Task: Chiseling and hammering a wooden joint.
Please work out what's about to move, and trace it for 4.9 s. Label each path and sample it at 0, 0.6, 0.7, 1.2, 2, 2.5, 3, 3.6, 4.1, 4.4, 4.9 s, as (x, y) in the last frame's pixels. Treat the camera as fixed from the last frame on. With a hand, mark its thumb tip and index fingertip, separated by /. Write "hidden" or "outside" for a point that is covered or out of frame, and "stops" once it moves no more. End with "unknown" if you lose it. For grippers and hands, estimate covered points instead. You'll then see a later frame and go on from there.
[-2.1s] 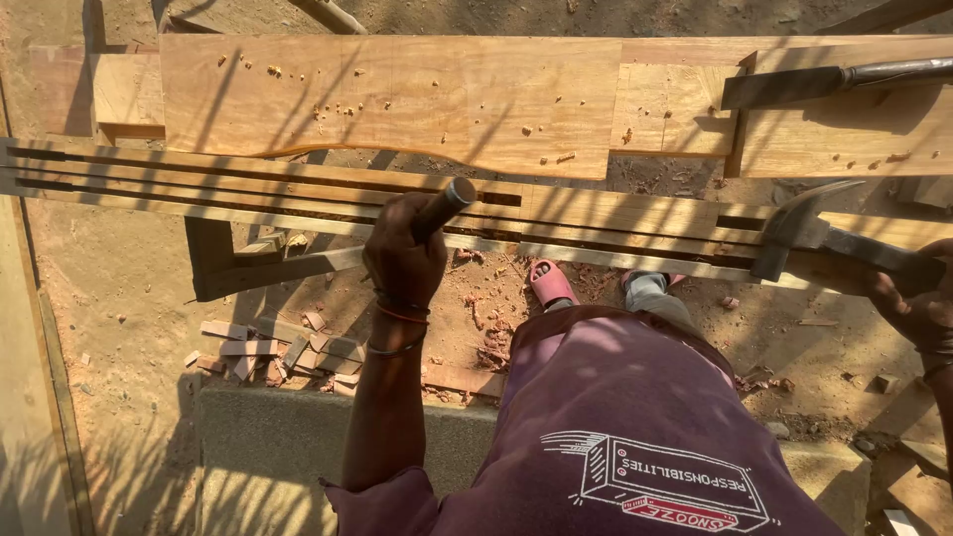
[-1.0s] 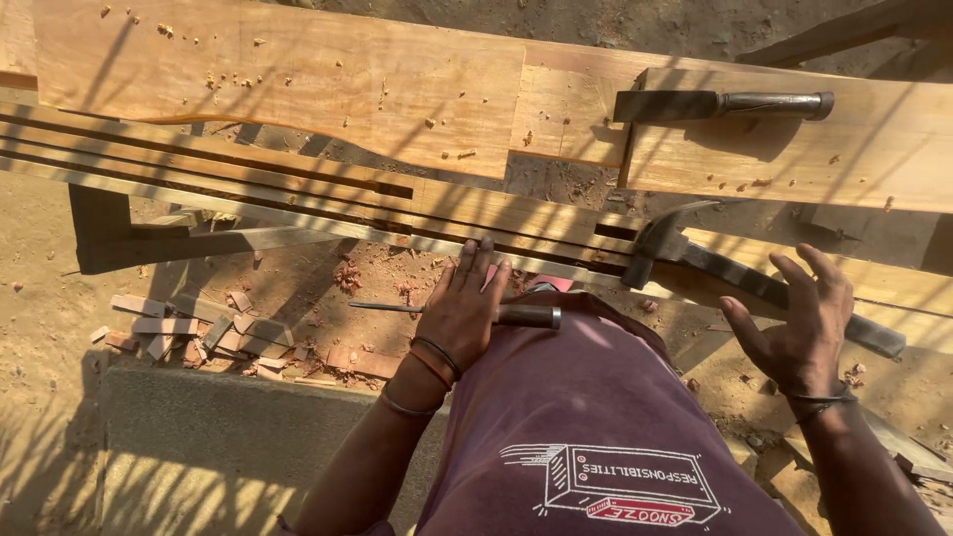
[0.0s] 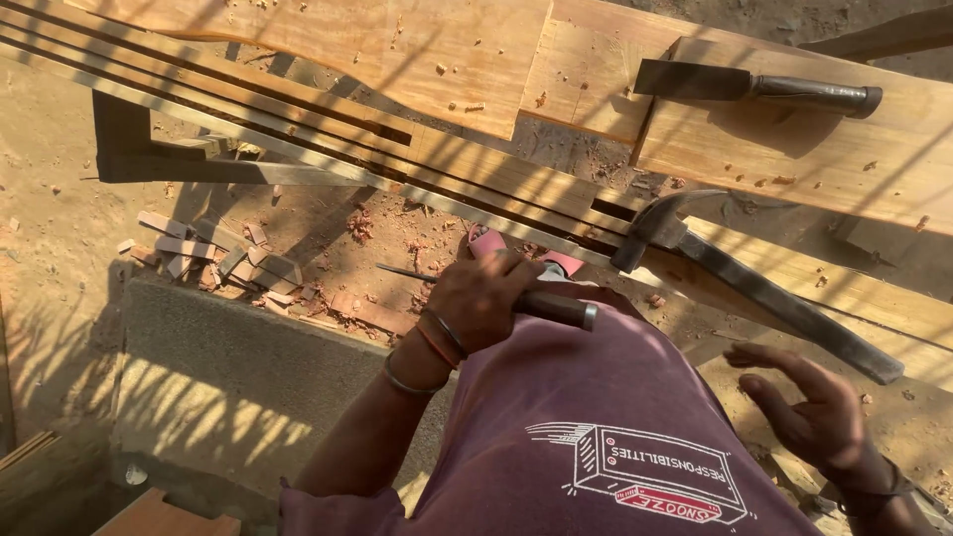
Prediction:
narrow chisel with metal-capped handle: (521, 301) (643, 293) (637, 286) (626, 286) (608, 283) (597, 271) (606, 267) (587, 261) (581, 253) stops
claw hammer: (737, 277) (733, 263) (729, 268) (761, 296) (658, 325) (684, 334) (681, 342) (664, 321) (628, 317) (627, 314) (622, 300)
left hand: (528, 291)/(538, 268) (640, 279)/(640, 273) (637, 273)/(637, 266) (613, 272)/(623, 260) (603, 269)/(604, 259) (596, 254)/(591, 252) (602, 263)/(607, 249) (585, 261)/(591, 247) (582, 254)/(586, 237) (578, 253)/(584, 232) (574, 257)/(585, 230)
right hand: (751, 387)/(739, 354) (775, 329)/(812, 321) (763, 345)/(809, 331) (717, 366)/(724, 381) (624, 382)/(631, 395) (632, 374)/(634, 386) (635, 379)/(632, 415) (623, 364)/(626, 378) (604, 362)/(614, 374) (603, 358)/(610, 375) (597, 348)/(603, 367)

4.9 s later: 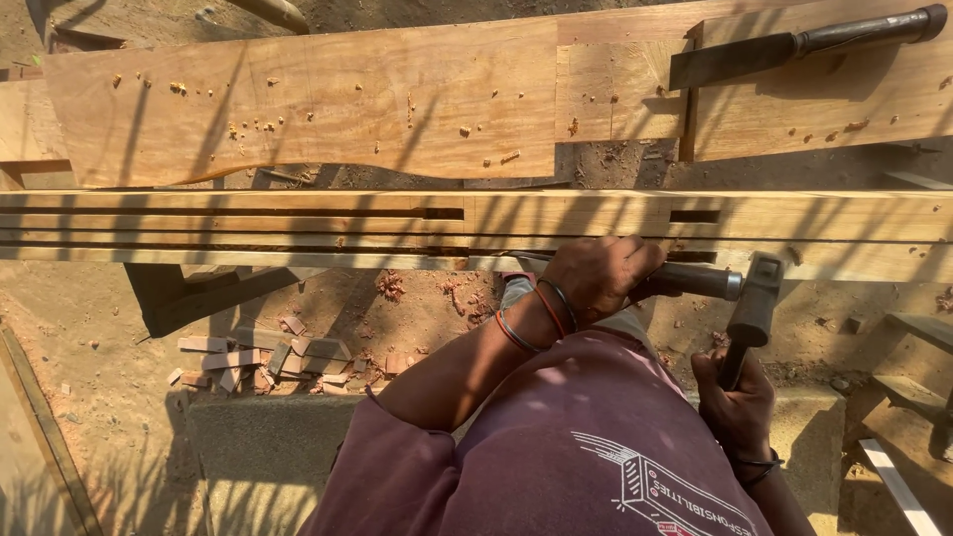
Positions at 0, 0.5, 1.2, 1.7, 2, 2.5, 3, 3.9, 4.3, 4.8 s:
narrow chisel with metal-capped handle: (658, 275) (653, 276) (612, 261) (715, 287) (693, 271) (687, 273) (669, 268) (675, 271) (671, 270) (664, 266)
claw hammer: (749, 328) (759, 333) (785, 321) (884, 336) (879, 309) (792, 311) (772, 306) (774, 307) (792, 305) (757, 305)
left hand: (657, 280)/(661, 251) (638, 265)/(643, 256) (599, 245)/(606, 234) (725, 299)/(711, 268) (674, 265)/(684, 238) (673, 268)/(691, 241) (654, 265)/(677, 239) (664, 259)/(679, 241) (663, 263)/(667, 246) (657, 267)/(659, 240)
right hand: (699, 361)/(711, 378) (700, 355)/(710, 372) (723, 345)/(732, 365) (811, 347)/(811, 362) (852, 367)/(810, 356) (796, 357)/(755, 360) (776, 351)/(735, 350) (781, 357)/(744, 366) (791, 352)/(745, 345) (761, 354)/(728, 360)

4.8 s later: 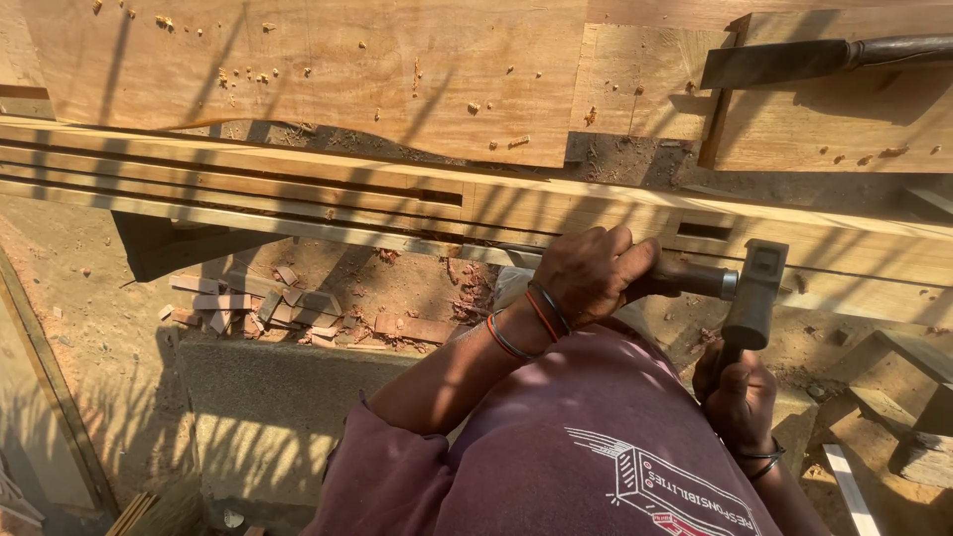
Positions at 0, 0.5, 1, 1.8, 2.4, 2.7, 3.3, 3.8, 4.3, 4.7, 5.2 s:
narrow chisel with metal-capped handle: (655, 274) (646, 274) (599, 288) (698, 326) (709, 312) (655, 272) (719, 352) (661, 305) (652, 340) (569, 301) (742, 367)
claw hammer: (746, 322) (764, 324) (731, 318) (868, 357) (864, 366) (873, 364) (868, 370) (867, 374) (868, 369) (859, 365) (897, 395)
left hand: (648, 274)/(654, 246) (638, 273)/(640, 251) (594, 282)/(599, 258) (691, 316)/(708, 301) (705, 294)/(720, 281) (651, 266)/(645, 257) (705, 337)/(733, 310) (645, 295)/(670, 277) (632, 329)/(644, 317) (553, 300)/(558, 296) (728, 352)/(723, 332)
right hand: (742, 374)/(708, 373) (744, 375)/(705, 370) (732, 365)/(698, 356) (868, 394)/(803, 387) (891, 391)/(823, 376) (894, 397)/(828, 384) (891, 392)/(823, 378) (894, 397)/(822, 389) (870, 397)/(814, 389) (854, 394)/(807, 387) (844, 379)/(836, 417)

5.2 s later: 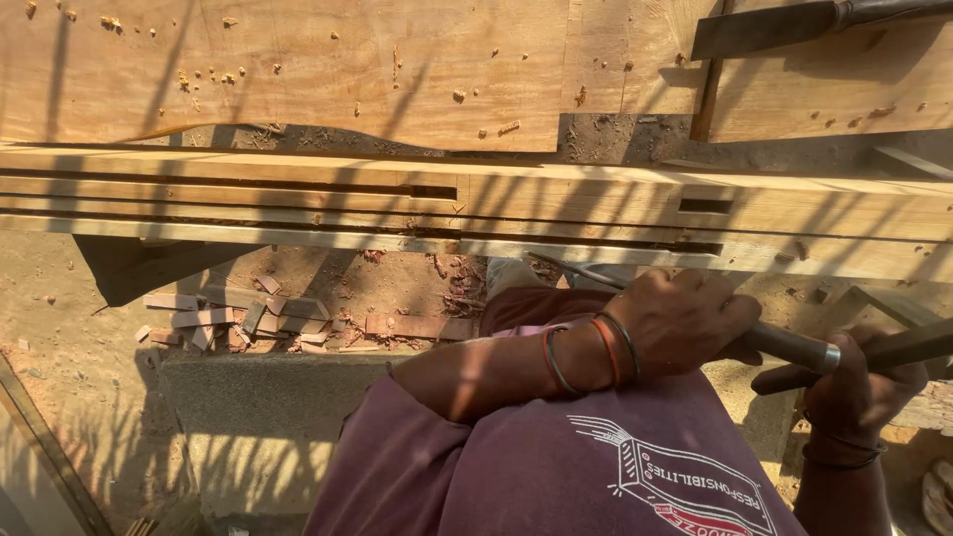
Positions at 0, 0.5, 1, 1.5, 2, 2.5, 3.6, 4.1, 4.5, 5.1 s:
narrow chisel with metal-capped handle: (748, 335) (744, 265) (740, 265) (767, 275) (774, 277) (775, 272) (765, 263) (761, 268) (767, 275) (772, 274)
claw hammer: (893, 348) (908, 366) (873, 301) (899, 340) (902, 354) (895, 329) (888, 314) (903, 333) (893, 324) (894, 321)
left hand: (732, 321)/(726, 301) (762, 285)/(735, 254) (748, 272)/(735, 242) (783, 295)/(763, 258) (778, 286)/(775, 253) (791, 291)/(779, 253) (783, 286)/(749, 256) (777, 289)/(747, 255) (776, 297)/(754, 261) (787, 297)/(762, 263)
right hand: (841, 337)/(835, 375) (930, 371)/(875, 369) (861, 360)/(811, 341) (914, 358)/(843, 356) (933, 367)/(857, 366) (878, 376)/(826, 360) (873, 363)/(819, 352) (883, 374)/(827, 356) (885, 365)/(831, 356) (883, 374)/(829, 351)

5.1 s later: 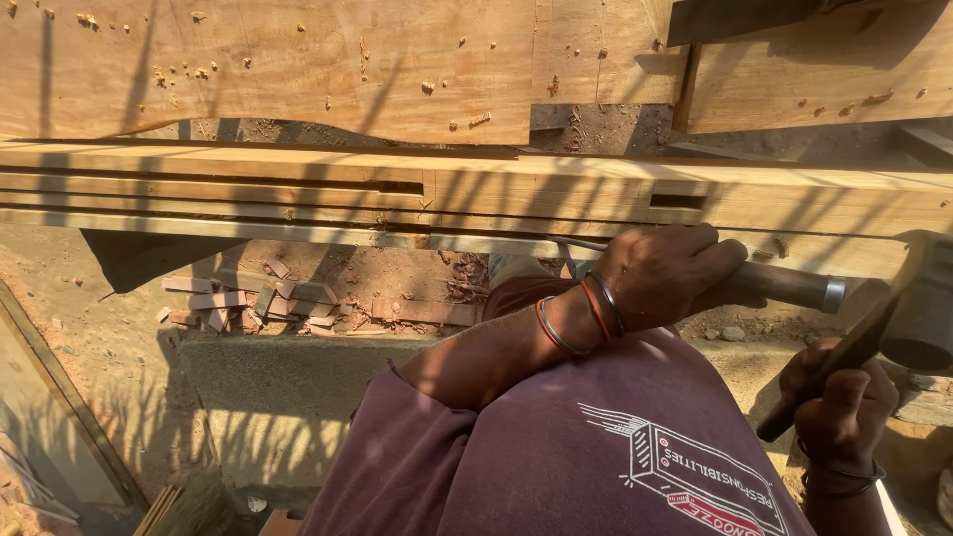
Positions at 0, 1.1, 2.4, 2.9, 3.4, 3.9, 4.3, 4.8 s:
narrow chisel with metal-capped handle: (739, 277) (718, 269) (688, 265) (713, 278) (695, 266) (691, 256) (693, 259) (682, 256)
claw hammer: (879, 328) (879, 328) (797, 309) (886, 351) (813, 302) (809, 296) (799, 302) (785, 293)
left hand: (753, 303)/(729, 266) (742, 301)/(709, 264) (689, 272)/(689, 238) (716, 291)/(708, 253) (695, 275)/(696, 242) (700, 281)/(694, 234) (690, 264)/(696, 231) (663, 254)/(687, 223)
right hand: (858, 385)/(811, 356) (838, 380)/(787, 359) (779, 358)/(749, 356) (900, 376)/(838, 362) (799, 360)/(759, 361) (796, 350)/(757, 349) (777, 355)/(748, 357) (755, 351)/(730, 357)

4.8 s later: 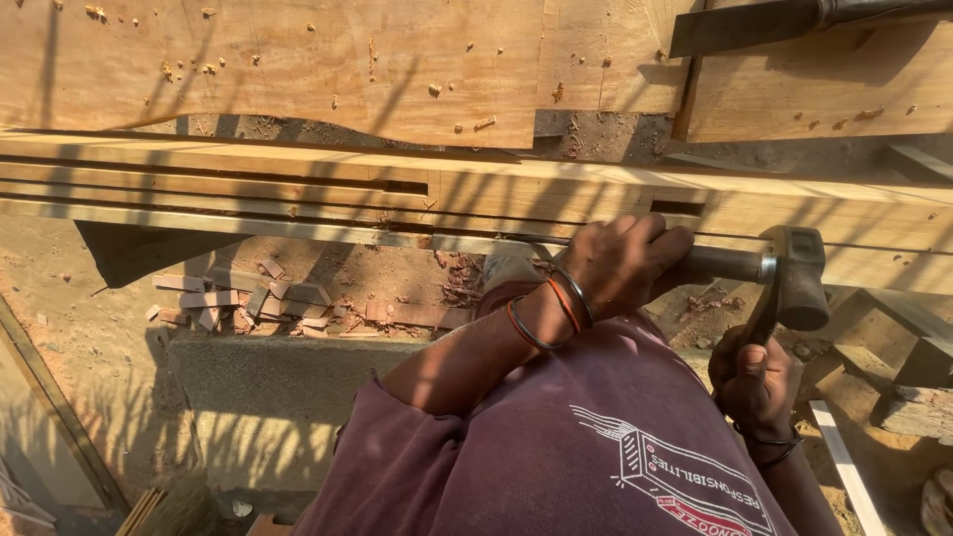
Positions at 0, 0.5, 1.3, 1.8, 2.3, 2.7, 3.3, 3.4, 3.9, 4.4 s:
narrow chisel with metal-capped handle: (685, 259) (675, 261) (679, 268) (638, 264) (705, 298) (687, 286) (682, 287) (684, 287) (680, 285) (601, 256)
claw hammer: (783, 298) (774, 305) (803, 311) (835, 314) (863, 317) (874, 337) (784, 337) (807, 342) (784, 327) (746, 312)
left hand: (666, 257)/(690, 228) (657, 251)/(674, 231) (649, 252)/(673, 232) (626, 271)/(628, 241) (702, 307)/(712, 272) (690, 297)/(697, 257) (691, 306)/(681, 264) (692, 310)/(682, 265) (677, 303)/(670, 261) (603, 288)/(607, 247)
right hand: (754, 353)/(728, 360) (752, 361)/(721, 353) (766, 367)/(734, 355) (802, 365)/(755, 353) (830, 369)/(782, 356) (839, 384)/(788, 361) (763, 384)/(742, 356) (783, 385)/(757, 356) (753, 373)/(729, 357) (737, 359)/(708, 358)

